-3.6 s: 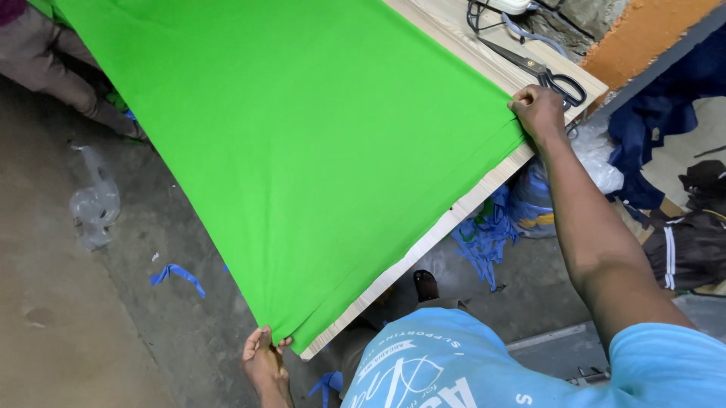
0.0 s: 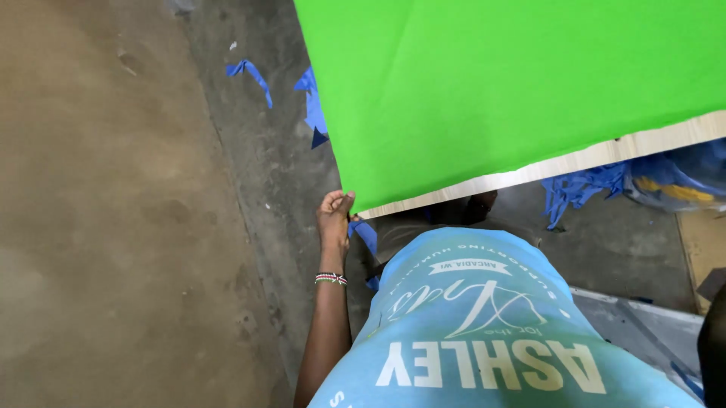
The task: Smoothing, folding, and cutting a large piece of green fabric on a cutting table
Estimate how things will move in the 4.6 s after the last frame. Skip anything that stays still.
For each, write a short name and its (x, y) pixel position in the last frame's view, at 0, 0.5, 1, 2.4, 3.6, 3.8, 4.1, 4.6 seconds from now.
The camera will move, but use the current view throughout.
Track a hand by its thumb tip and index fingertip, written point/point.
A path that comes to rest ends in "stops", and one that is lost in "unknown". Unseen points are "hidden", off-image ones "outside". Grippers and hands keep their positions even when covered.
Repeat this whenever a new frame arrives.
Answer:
black-handled scissors: hidden hidden hidden (362, 244) (267, 227) (267, 226) (269, 223) (279, 217)
green fabric sheet: (488, 79) outside stops
left hand: (351, 193)/(346, 194) (348, 184)/(334, 172) (387, 141)/(390, 109) (380, 181)/(413, 158) stops

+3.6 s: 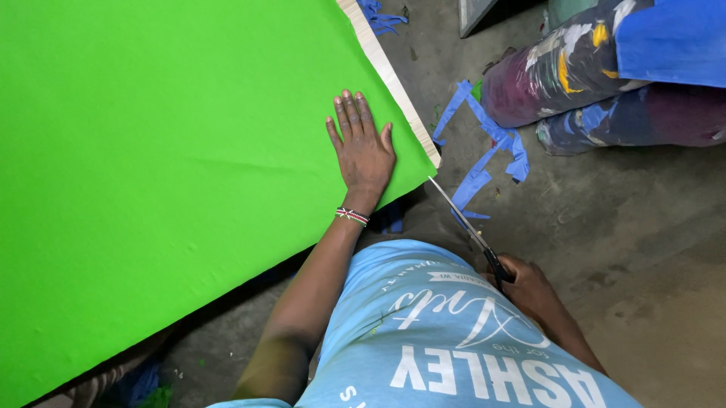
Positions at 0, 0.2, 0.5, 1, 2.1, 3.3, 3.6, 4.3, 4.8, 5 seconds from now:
black-handled scissors: (479, 240) (478, 240) (473, 238) (463, 226) (456, 202) (427, 156) (428, 156) (418, 129) (408, 115) (404, 115)
right hand: (495, 272)/(487, 261) (486, 275)/(482, 263) (476, 278)/(479, 267) (459, 259)/(472, 263) (457, 237)/(468, 240) (423, 192)/(448, 201) (424, 189)/(448, 200) (410, 162)/(440, 175) (404, 150)/(435, 161) (400, 145)/(433, 159)

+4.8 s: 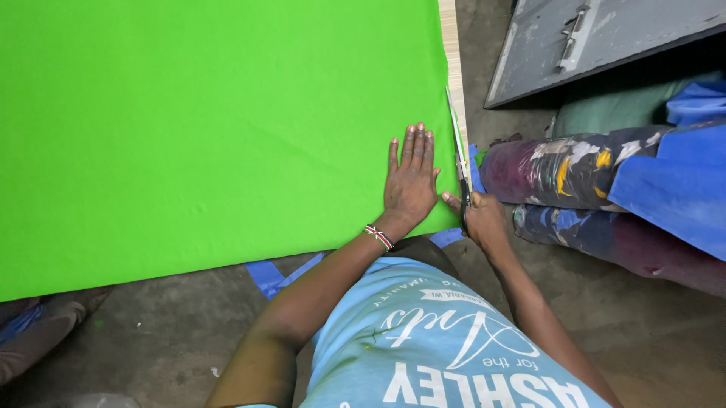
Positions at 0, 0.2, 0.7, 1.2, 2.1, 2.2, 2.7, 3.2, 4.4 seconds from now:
black-handled scissors: (462, 167) (460, 167) (458, 150) (456, 132) (449, 106) (449, 106) (448, 89) (449, 75) (457, 69)
right hand: (446, 196)/(469, 216) (446, 191)/(469, 214) (442, 174)/(463, 197) (440, 158)/(460, 182) (431, 132)/(453, 157) (429, 136)/(452, 161) (428, 114)/(447, 141) (429, 99)/(447, 121) (435, 97)/(449, 120)

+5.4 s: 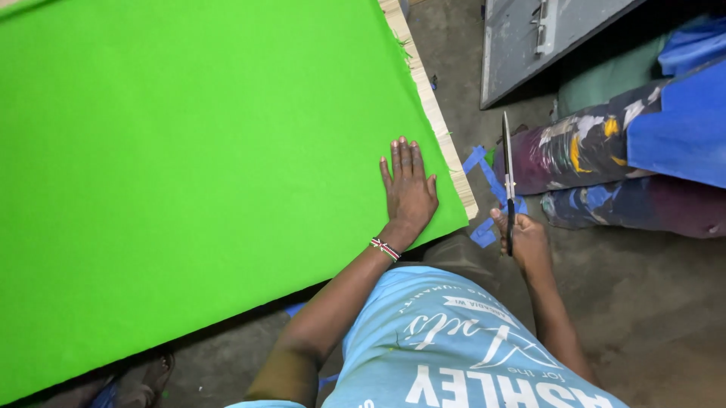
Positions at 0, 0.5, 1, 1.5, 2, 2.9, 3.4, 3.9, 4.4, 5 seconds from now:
black-handled scissors: (509, 188) (533, 167) (574, 156) (556, 146) (519, 25) outside outside outside outside outside
left hand: (434, 176)/(417, 145) (463, 172)/(432, 144) (450, 165)/(418, 144) (413, 127)/(405, 130) (419, 122)/(409, 129) (420, 120)/(413, 127) (424, 134)/(411, 145) (425, 102)/(411, 120) (430, 91)/(418, 107) (425, 163)/(414, 167)
right hand: (492, 209)/(503, 233) (521, 191)/(533, 210) (572, 180)/(590, 189) (560, 168)/(580, 177) (533, 48)/(535, 57) outside outside outside outside outside

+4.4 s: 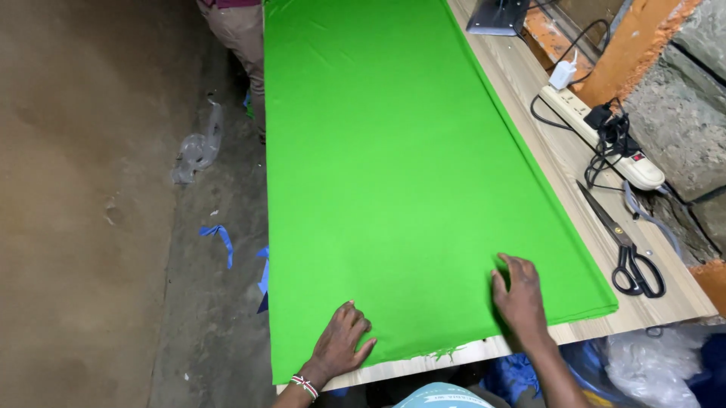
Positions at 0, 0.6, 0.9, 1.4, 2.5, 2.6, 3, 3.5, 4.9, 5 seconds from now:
left hand: (377, 341)/(367, 328) (311, 320)/(309, 309) (277, 341)/(262, 338) (278, 347)/(267, 343) stops
right hand: (497, 273)/(504, 254) (470, 304)/(477, 288) stops

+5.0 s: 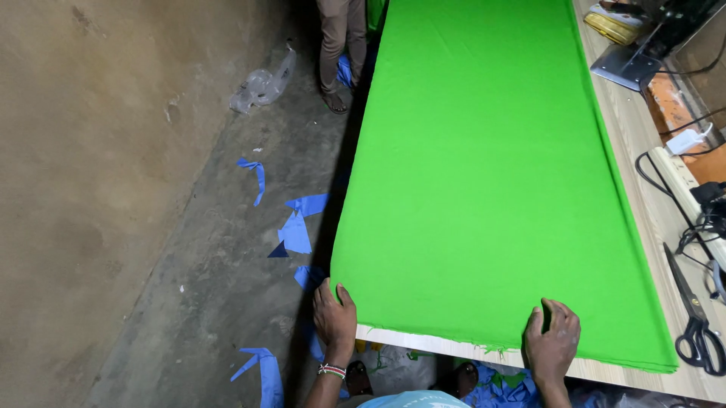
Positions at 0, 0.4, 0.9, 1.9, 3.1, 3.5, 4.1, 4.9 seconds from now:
green fabric sheet: hidden hidden (335, 19) (412, 192) (423, 224) (314, 193) (302, 215) (293, 195)
left hand: (339, 286)/(328, 280) (339, 288)/(327, 279) (341, 288)/(330, 280) (321, 271)/(313, 239) (247, 275)/(246, 266) (277, 289)/(290, 288) (258, 318)/(274, 320) (228, 322)/(226, 307)
right hand: (538, 310)/(547, 302) (538, 311)/(546, 302) (544, 314)/(549, 305) (429, 226)/(409, 225) unknown

